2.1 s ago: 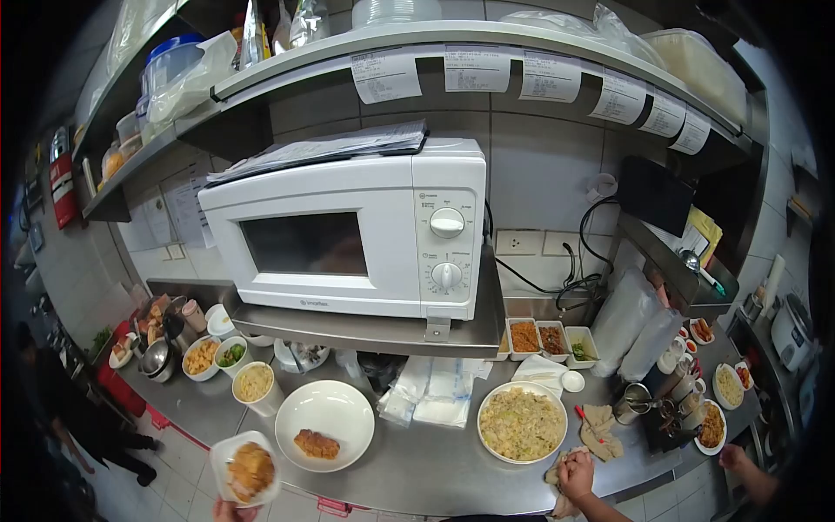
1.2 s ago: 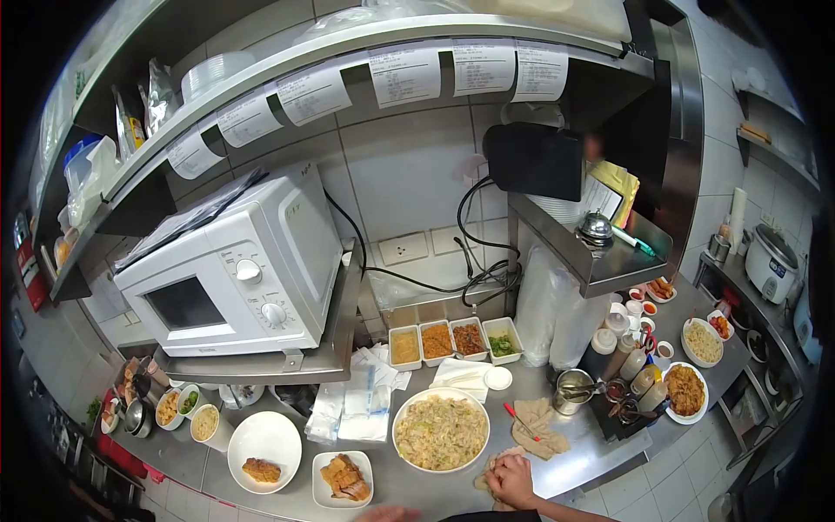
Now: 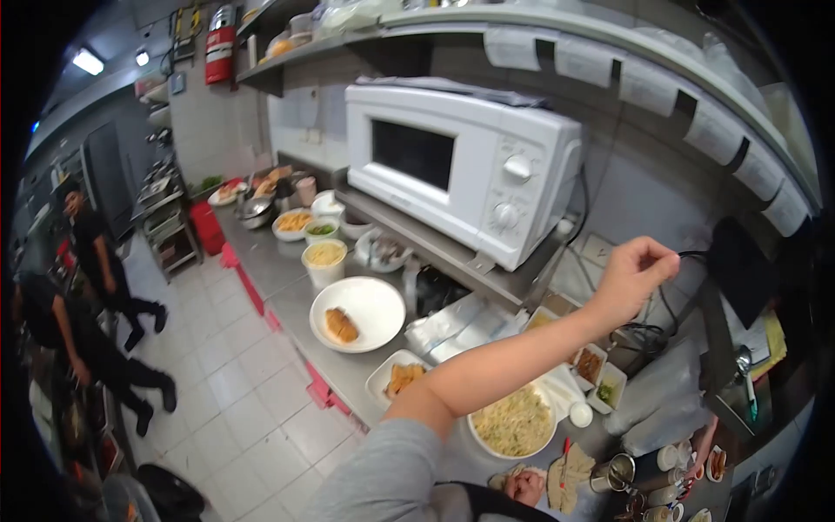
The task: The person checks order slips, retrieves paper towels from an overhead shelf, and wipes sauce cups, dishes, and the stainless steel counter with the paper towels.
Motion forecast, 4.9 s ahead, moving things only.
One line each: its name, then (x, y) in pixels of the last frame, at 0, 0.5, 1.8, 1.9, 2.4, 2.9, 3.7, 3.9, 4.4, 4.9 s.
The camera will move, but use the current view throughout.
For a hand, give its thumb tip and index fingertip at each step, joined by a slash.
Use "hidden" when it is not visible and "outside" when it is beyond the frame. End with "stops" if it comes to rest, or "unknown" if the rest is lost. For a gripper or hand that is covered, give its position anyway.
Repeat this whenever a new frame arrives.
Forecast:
left hand: (670, 250)/(672, 263) (490, 47)/(472, 35) (538, 65)/(553, 55) (544, 65)/(559, 55) (545, 65)/(559, 49) (617, 93)/(631, 76) (692, 151)/(704, 135) (694, 155)/(699, 144) unknown

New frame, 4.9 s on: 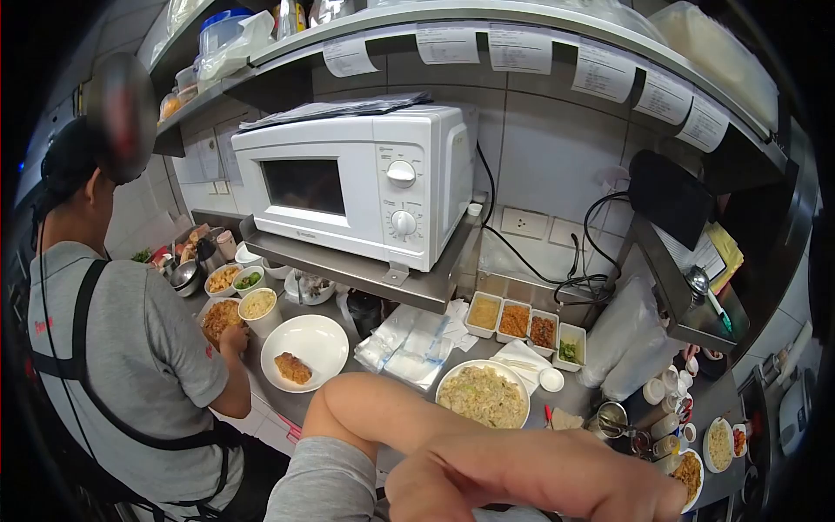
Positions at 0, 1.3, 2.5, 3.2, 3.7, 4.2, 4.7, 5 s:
pink wiping cloth: hidden (499, 463) (523, 484) (537, 481) (537, 472) (536, 482) stops
beige rag: (566, 420) (566, 420) (566, 420) (566, 420) (566, 420) (566, 420) (580, 419) (573, 442)
red pen: (549, 416) (549, 416) (549, 416) (549, 416) (549, 416) (549, 416) (549, 416) (553, 441)
left hand: outside (450, 447)/(434, 464) (402, 432)/(405, 432) (456, 415)/(439, 394) (461, 426)/(446, 392) (450, 475)/(443, 449) (494, 484)/(504, 456) (528, 468)/(533, 452)
right hand: (503, 464)/(510, 469) (504, 459)/(509, 464) (527, 456)/(525, 452) (541, 449)/(540, 444) (541, 443)/(540, 439) (538, 444)/(538, 435) (562, 430)/(569, 419) (558, 453)/(569, 443)

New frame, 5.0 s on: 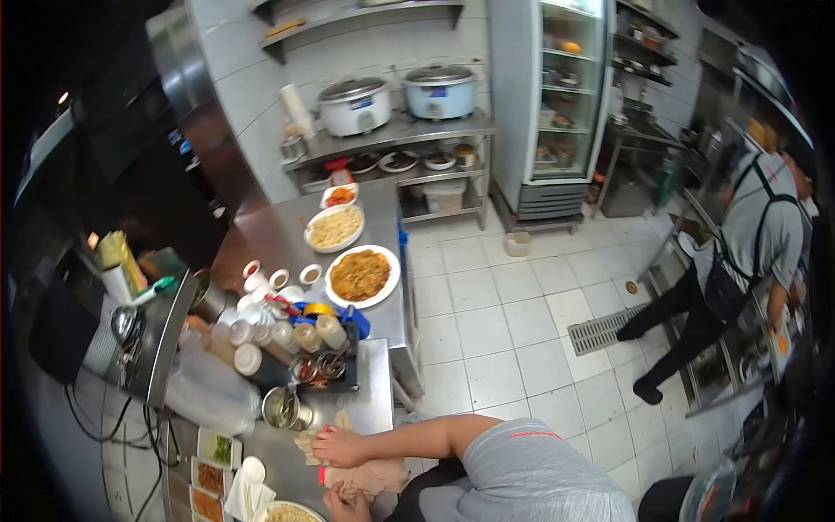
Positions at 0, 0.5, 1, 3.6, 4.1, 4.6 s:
pink wiping cloth: (369, 478) (354, 466) (341, 428) hidden hidden hidden
beige rag: (320, 441) (323, 418) hidden hidden hidden hidden
red pen: (322, 470) (317, 418) (433, 404) hidden hidden hidden
left hand: (356, 494)/(339, 486) (334, 470)/(302, 462) (326, 426)/(303, 414) unknown
right hand: (333, 462)/(320, 454) (317, 426)/(309, 419) (427, 405)/(420, 411) unknown

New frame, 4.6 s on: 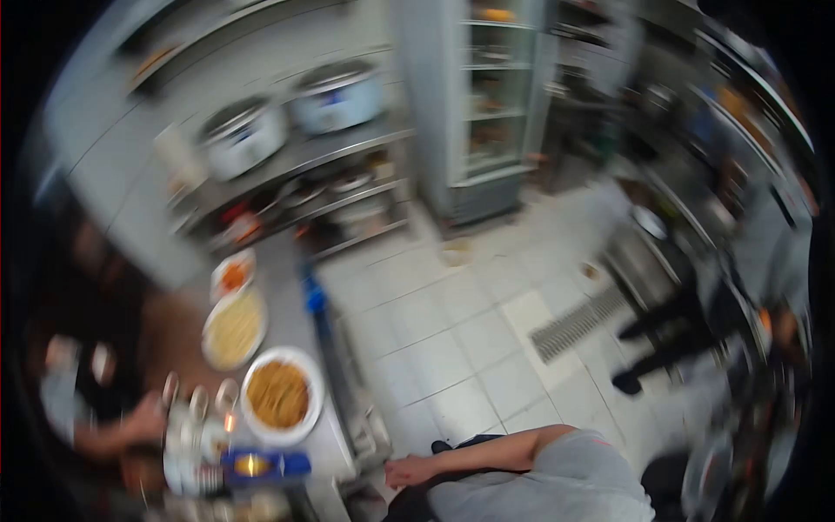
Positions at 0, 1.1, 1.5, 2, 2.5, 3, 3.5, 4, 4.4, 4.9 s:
white plate with omelette: (280, 394) (280, 394) (280, 394) (294, 390) (311, 384) outside outside outside outside outside
right hand: (392, 491)/(393, 492) outside (260, 390)/(256, 387) (298, 356)/(303, 357) (330, 354)/(329, 347) outside/(329, 517) outside outside outside outside

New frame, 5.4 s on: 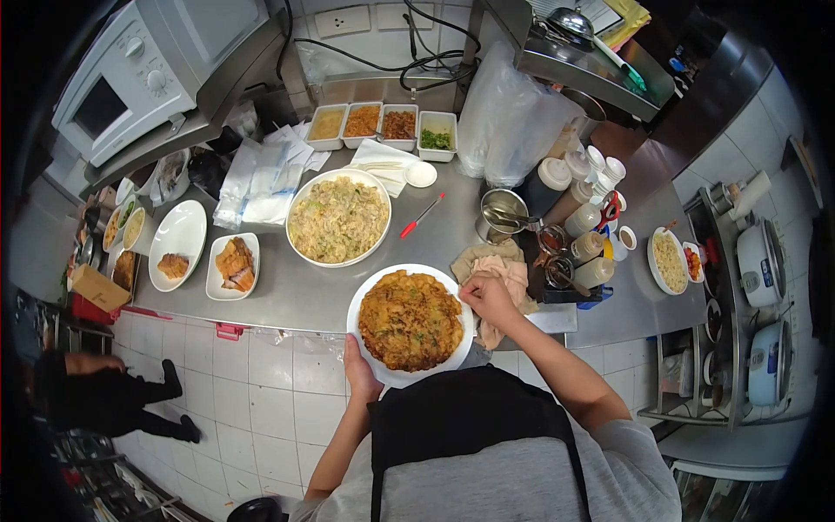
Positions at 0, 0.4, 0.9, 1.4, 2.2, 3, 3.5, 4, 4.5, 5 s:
pink wiping cloth: (500, 287) (504, 286) (506, 286) (506, 283) (503, 293) (503, 287) (499, 293) (501, 293) (515, 281) (515, 300)
white plate with omelette: (410, 322) (416, 323) (416, 294) (418, 300) (429, 276) (421, 290) (430, 274) stops
left hand: (348, 335)/(364, 325) (360, 354)/(370, 338) (373, 341)/(386, 330) (376, 330)/(397, 348) (428, 324)/(455, 325) (410, 338)/(432, 339) (431, 321)/(459, 325) (489, 328)/(494, 327) (520, 319)/(526, 288) (526, 297)/(526, 283)
right hand: (462, 296)/(466, 295) (474, 304)/(477, 303) (486, 307)/(477, 298) (484, 307)/(477, 296) (484, 327)/(474, 318) (486, 293)/(475, 282) (486, 327)/(473, 322) (501, 316)/(493, 306) (513, 313)/(510, 298) (476, 342)/(468, 341)

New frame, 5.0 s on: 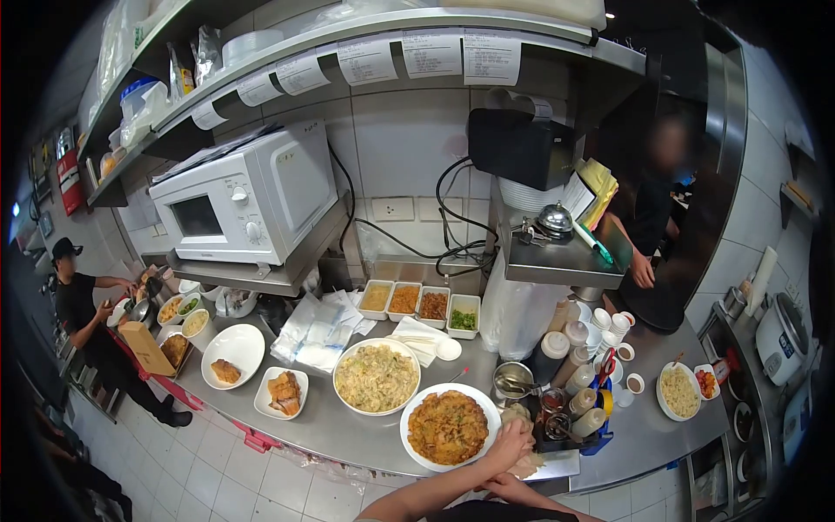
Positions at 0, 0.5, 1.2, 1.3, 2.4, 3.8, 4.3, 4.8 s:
white plate with omelette: (449, 427) (449, 423) (463, 436) (474, 436) (660, 407) stops
left hand: (528, 447)/(529, 436) (409, 489)/(416, 481) (376, 428)/(370, 418) (377, 426)/(369, 415) (430, 472)/(415, 457) unknown
right hand: (481, 483)/(475, 483) (471, 450)/(466, 445) (504, 468)/(500, 449) (521, 470)/(516, 447) (664, 436)/(663, 433) unknown

